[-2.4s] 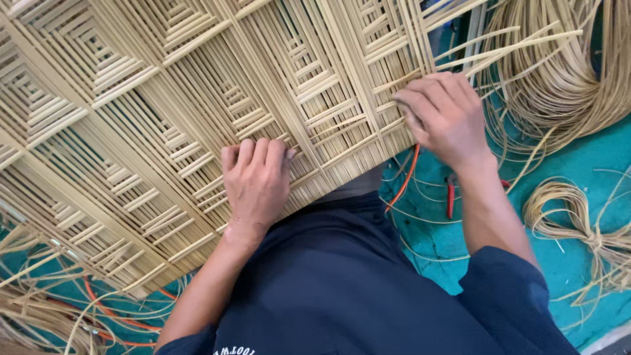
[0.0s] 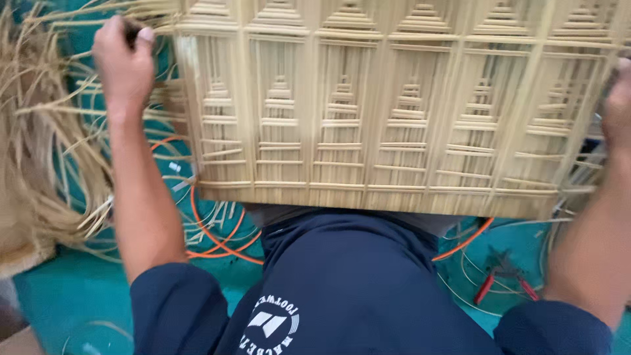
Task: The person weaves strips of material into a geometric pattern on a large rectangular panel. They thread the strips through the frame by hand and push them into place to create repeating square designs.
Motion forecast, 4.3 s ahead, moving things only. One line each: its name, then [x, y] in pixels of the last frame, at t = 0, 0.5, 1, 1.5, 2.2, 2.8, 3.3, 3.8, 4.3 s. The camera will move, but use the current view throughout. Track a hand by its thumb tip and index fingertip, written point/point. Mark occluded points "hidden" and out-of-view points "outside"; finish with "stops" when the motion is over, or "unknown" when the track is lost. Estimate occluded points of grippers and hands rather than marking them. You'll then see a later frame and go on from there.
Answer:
long tan weaving strip: hidden hidden [378, 121] [374, 126] [363, 129] [355, 125] [361, 125] [365, 77] [370, 56]
left hand: [145, 34]/[139, 38] [144, 49]/[146, 51] [155, 50]/[152, 52] [175, 130]/[178, 130] [189, 141]/[190, 139] [184, 140]/[182, 137] [191, 144]/[191, 140] [154, 62]/[150, 70] [153, 47]/[150, 54]
right hand: [617, 72]/[613, 60] [630, 55]/outside unknown

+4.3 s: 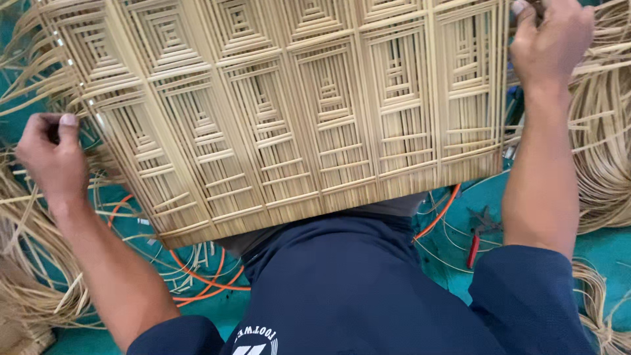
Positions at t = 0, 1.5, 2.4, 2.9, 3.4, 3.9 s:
long tan weaving strip: [306, 128] [312, 126] [306, 119] [304, 118] [302, 101] [295, 73]
left hand: [69, 117]/[68, 124] [110, 178]/[110, 173] [122, 179]/[123, 181] [116, 177]/[116, 178] [91, 145]/[86, 153] [69, 107]/[66, 120]
right hand: [524, 2]/[528, 6] [514, 75]/[510, 74] [522, 80]/[530, 78] [529, 69]/[527, 65] [529, 37]/[533, 42] outside/[532, 8]

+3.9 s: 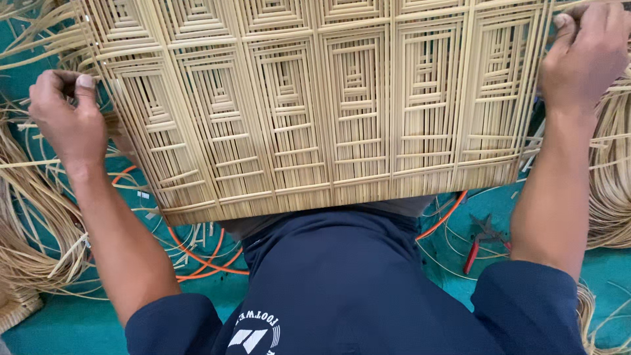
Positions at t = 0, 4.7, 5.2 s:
long tan weaving strip: [318, 65] [316, 49] hidden
long tan weaving strip: hidden [321, 96] [315, 69]
right hand: [566, 15]/[574, 27] [567, 75]/[569, 79] [570, 23]/[576, 19]

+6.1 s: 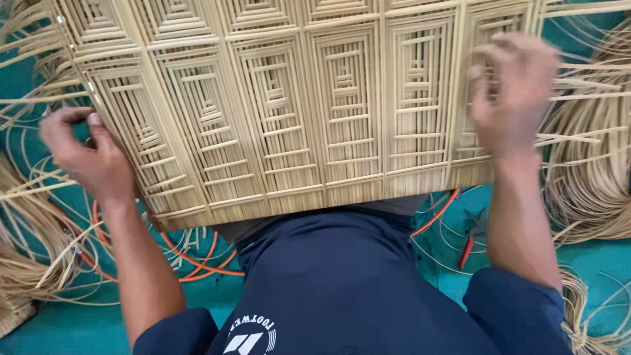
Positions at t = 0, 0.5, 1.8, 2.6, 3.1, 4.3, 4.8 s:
long tan weaving strip: [315, 123] [319, 124] [314, 83] hidden hidden hidden hidden
left hand: [87, 116]/[87, 119] [90, 144]/[94, 146] [72, 109]/[67, 108] [376, 112]/[390, 98] [430, 112]/[437, 77] [416, 118]/[428, 83] [311, 138]/[284, 95]
right hand: [477, 62]/[484, 47] [345, 87]/[353, 84] [334, 58]/[346, 60] [494, 114]/[499, 88] [486, 116]/[504, 67] [551, 17]/[549, 38] [398, 124]/[414, 73]

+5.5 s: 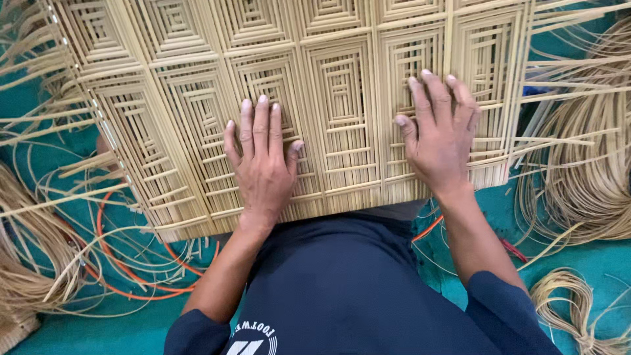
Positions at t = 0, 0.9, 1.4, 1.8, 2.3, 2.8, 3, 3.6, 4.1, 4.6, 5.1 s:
left hand: [302, 142]/[277, 107] [302, 128]/[273, 91] [232, 134]/[199, 103] [221, 127]/[183, 97] [235, 144]/[216, 117] [222, 137]/[202, 113] [215, 137]/[200, 114] [214, 131]/[197, 108] [163, 167]/[138, 149] [102, 167]/[93, 156] [76, 143]/[70, 150]
right hand: [397, 117]/[411, 81] [393, 106]/[406, 68] [325, 123]/[321, 90] [270, 110]/[257, 83] [344, 126]/[342, 102] [335, 101]/[328, 80] [335, 97]/[332, 84] [324, 75]/[334, 76] [327, 77]/[330, 80] [333, 78]/[334, 82] [333, 77]/[335, 79]

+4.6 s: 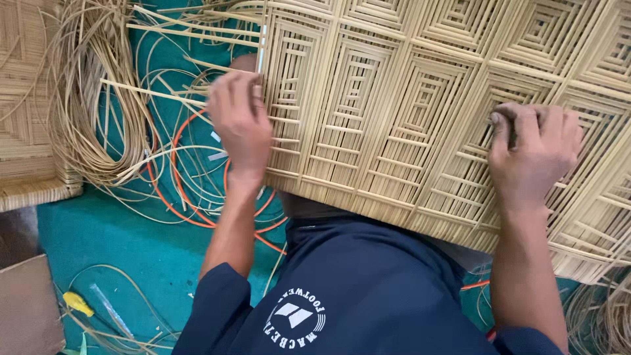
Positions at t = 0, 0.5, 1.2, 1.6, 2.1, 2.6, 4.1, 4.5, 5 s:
left hand: [260, 90]/[258, 77] [245, 58]/[238, 62] [277, 60]/[273, 40] [506, 157]/[519, 125] [564, 184]/[602, 168] [614, 206]/outside [523, 195]/[548, 174] [499, 170]/[505, 128] [519, 171]/[513, 125]
right hand: [502, 109]/[503, 113] [503, 109]/[507, 112] [572, 179]/[595, 163] [569, 167]/[588, 143] outside outside unknown

